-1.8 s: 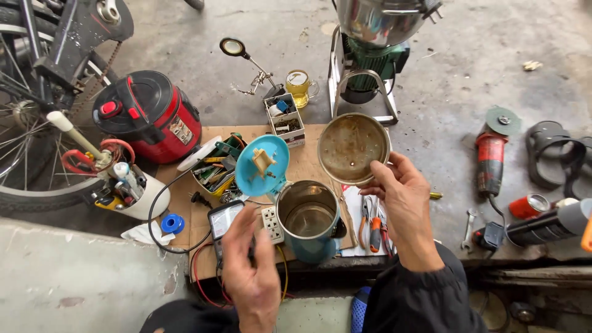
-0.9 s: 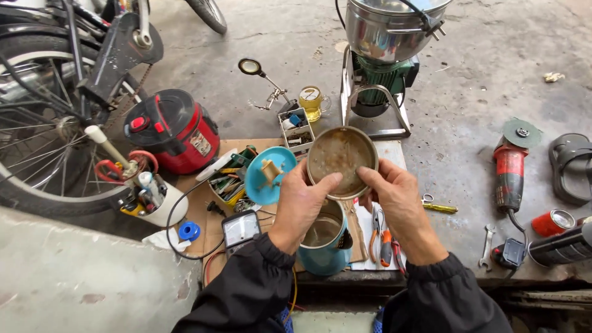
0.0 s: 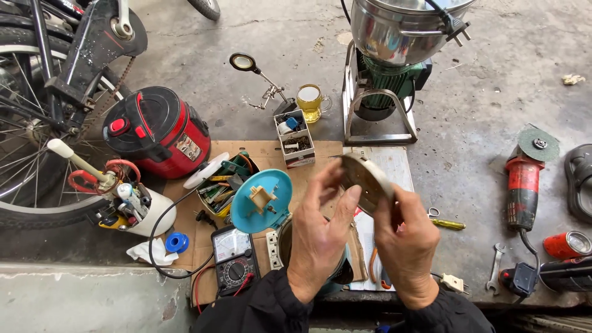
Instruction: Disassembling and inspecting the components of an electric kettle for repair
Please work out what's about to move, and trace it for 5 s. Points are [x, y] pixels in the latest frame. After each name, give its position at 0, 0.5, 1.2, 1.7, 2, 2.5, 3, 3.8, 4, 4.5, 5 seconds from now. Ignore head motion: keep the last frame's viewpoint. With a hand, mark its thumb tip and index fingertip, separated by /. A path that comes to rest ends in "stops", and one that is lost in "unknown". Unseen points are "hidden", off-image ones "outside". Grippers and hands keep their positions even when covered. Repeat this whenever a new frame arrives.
perforated steel inner lid plate: [367, 185] [350, 184] [329, 208] [282, 208] stops
light blue electric kettle with hinged lid: [319, 259] [319, 259] [319, 259] [319, 259] [307, 271] [305, 272] [304, 273] [305, 275] [304, 275] [312, 274] [316, 275]
left hand: [357, 195]/[344, 163] [330, 192]/[336, 170] [318, 221]/[319, 197] [221, 205]/[233, 186] [239, 203]/[253, 189] [242, 202]/[255, 188] [244, 203]/[256, 188] [242, 203]/[257, 188] [244, 209]/[258, 189] [263, 221]/[255, 188] [251, 215]/[250, 186]
right hand: [382, 200]/[387, 187] [385, 201]/[390, 181] [310, 239]/[343, 171] [266, 235]/[289, 168] [261, 231]/[286, 171] [263, 230]/[291, 169] [264, 229]/[292, 169] [264, 229]/[289, 170] [262, 229]/[291, 169] [262, 235]/[293, 173] [262, 234]/[290, 172]

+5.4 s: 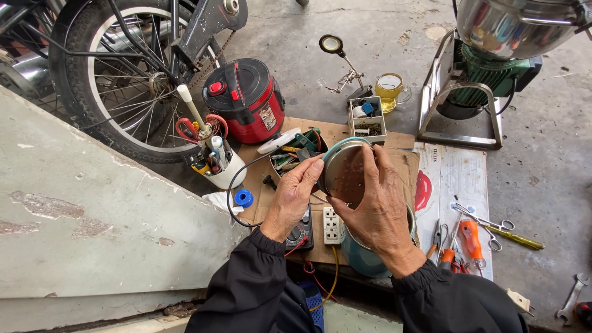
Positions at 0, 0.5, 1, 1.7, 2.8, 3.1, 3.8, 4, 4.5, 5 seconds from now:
perforated steel inner lid plate: [352, 174] [352, 175] [356, 177] [356, 181] [353, 174] [351, 173] [359, 170] [352, 165] [311, 153] [314, 146]
light blue electric kettle with hinged lid: [374, 245] [373, 244] [372, 244] [364, 243] [393, 234] [407, 229] [419, 227] [403, 224] [390, 211] [386, 213]
left hand: [319, 163]/[329, 153] [320, 164]/[330, 156] [320, 165]/[331, 157] [325, 171]/[337, 162] [327, 168]/[335, 159] [356, 164]/[350, 149] [365, 167]/[362, 147] [361, 162]/[351, 138] [314, 143]/[307, 130] [317, 134]/[306, 127]
right hand: [329, 199]/[364, 142] [329, 200]/[365, 142] [329, 201]/[371, 144] [333, 205]/[373, 151] [332, 202]/[384, 149] [330, 202]/[380, 152] [343, 201]/[383, 145] [403, 173]/[407, 150] [374, 232]/[383, 199] [357, 230]/[370, 222]

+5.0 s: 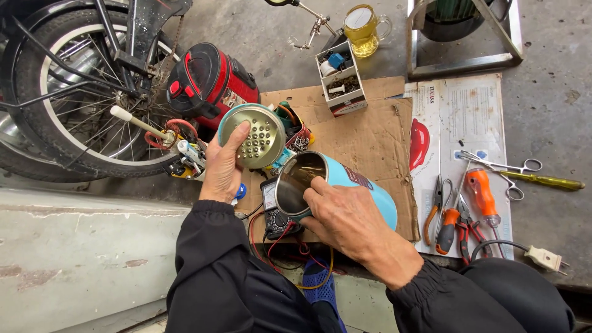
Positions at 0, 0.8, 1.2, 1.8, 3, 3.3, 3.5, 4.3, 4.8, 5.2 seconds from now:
perforated steel inner lid plate: [253, 137] [343, 158] [343, 168] [322, 166] [320, 170] [315, 177] [314, 185] [320, 175] stops
light blue electric kettle with hinged lid: [338, 194] [341, 321] [348, 318] [341, 294] [331, 292] [330, 290] [332, 290] [341, 273] stops
left hand: [248, 124]/[240, 118] [331, 145]/[344, 144] [329, 154]/[344, 150] [343, 201]/[303, 133] [344, 203]/[305, 132] [342, 215]/[291, 136] [310, 210]/[271, 139] [306, 208]/[290, 152] [300, 202]/[293, 153] [300, 200]/[292, 154]
right hand: [308, 219]/[319, 209] [304, 269]/[334, 264] [292, 275]/[301, 271] [361, 167]/[349, 169] [351, 175]/[342, 166] [335, 175]/[344, 166] [333, 192]/[346, 167] [324, 209]/[327, 135] [335, 217]/[320, 136] [342, 219]/[313, 142]

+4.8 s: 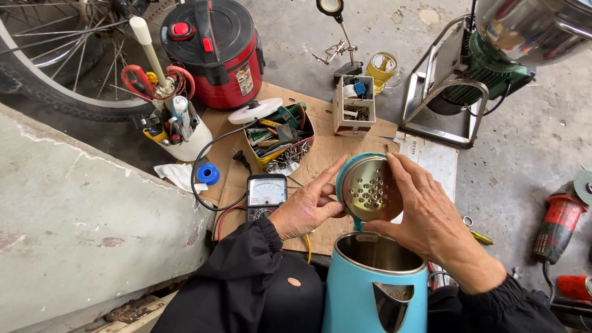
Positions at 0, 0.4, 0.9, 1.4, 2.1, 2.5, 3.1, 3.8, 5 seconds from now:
perforated steel inner lid plate: [373, 191] [371, 190] [371, 190] [370, 189] [368, 188] stops
light blue electric kettle with hinged lid: [376, 289] [377, 288] [376, 286] [374, 287] [372, 287] [369, 301] [371, 296] [373, 290] [373, 284]
left hand: [337, 209]/[345, 157] [337, 207]/[343, 158] [334, 197]/[344, 159] [332, 193]/[342, 159] [328, 189]/[338, 168] [325, 187]/[335, 169] [327, 186]/[336, 167] [329, 189]/[338, 168] [333, 172]/[344, 162]
right hand: [369, 233]/[390, 153] [372, 236]/[382, 157] [371, 233]/[380, 158] [370, 231]/[377, 160] [366, 228]/[374, 162] [362, 225]/[370, 162] [360, 224]/[373, 160] [364, 223]/[371, 165] [366, 229]/[371, 165]

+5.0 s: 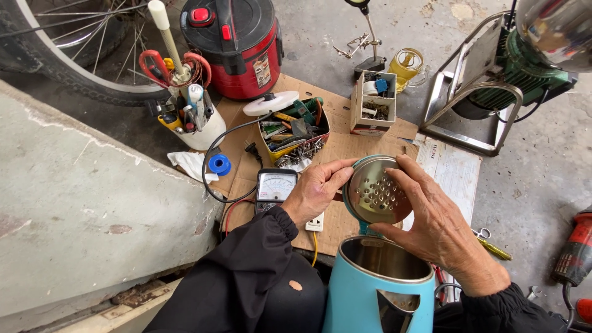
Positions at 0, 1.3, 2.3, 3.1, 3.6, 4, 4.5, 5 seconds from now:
perforated steel inner lid plate: [380, 191] [381, 200] [382, 200] [374, 209] [382, 216] [382, 217] [371, 208] [368, 208]
light blue electric kettle with hinged lid: [381, 290] [382, 294] [380, 296] [372, 315] [376, 311] [376, 312] [367, 311] [365, 311]
left hand: [348, 172]/[360, 163] [348, 179]/[360, 170] [346, 179]/[359, 170] [341, 186]/[351, 177] [345, 198]/[359, 189] [359, 207]/[363, 190] [364, 185]/[364, 178] [364, 181]/[365, 175]
right hand: [378, 234]/[389, 169] [388, 245]/[396, 185] [386, 246]/[400, 180] [417, 209]/[400, 197] [422, 225]/[399, 201] [426, 219]/[394, 204] [406, 195]/[387, 195] [397, 187]/[380, 190]

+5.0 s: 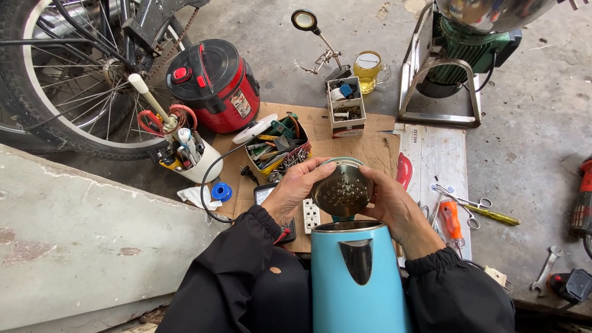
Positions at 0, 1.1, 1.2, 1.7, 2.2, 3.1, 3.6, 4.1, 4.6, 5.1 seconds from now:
perforated steel inner lid plate: [342, 189] [337, 185] [337, 182] [338, 176] [334, 178] [342, 178] [344, 178] [345, 180] [345, 178] [346, 186]
light blue electric kettle with hinged lid: [357, 279] [352, 281] [351, 283] [355, 298] [356, 309] [354, 298] [353, 291] [355, 284] [356, 284] [359, 282]
left hand: [330, 166]/[334, 161] [323, 159]/[330, 152] [320, 156]/[327, 150] [317, 147]/[319, 148] [319, 151]/[320, 146] [354, 208]/[334, 146] [352, 208]/[339, 146] [348, 211]/[342, 147] [348, 208]/[343, 147] [348, 223]/[342, 167]
right hand: [361, 164]/[353, 172] [372, 177]/[359, 180] [373, 180]/[360, 176] [376, 187]/[365, 177] [368, 193]/[361, 184] [371, 191]/[358, 182] [370, 190]/[356, 179] [374, 189]/[359, 179] [374, 189]/[359, 179] [377, 189]/[358, 175]

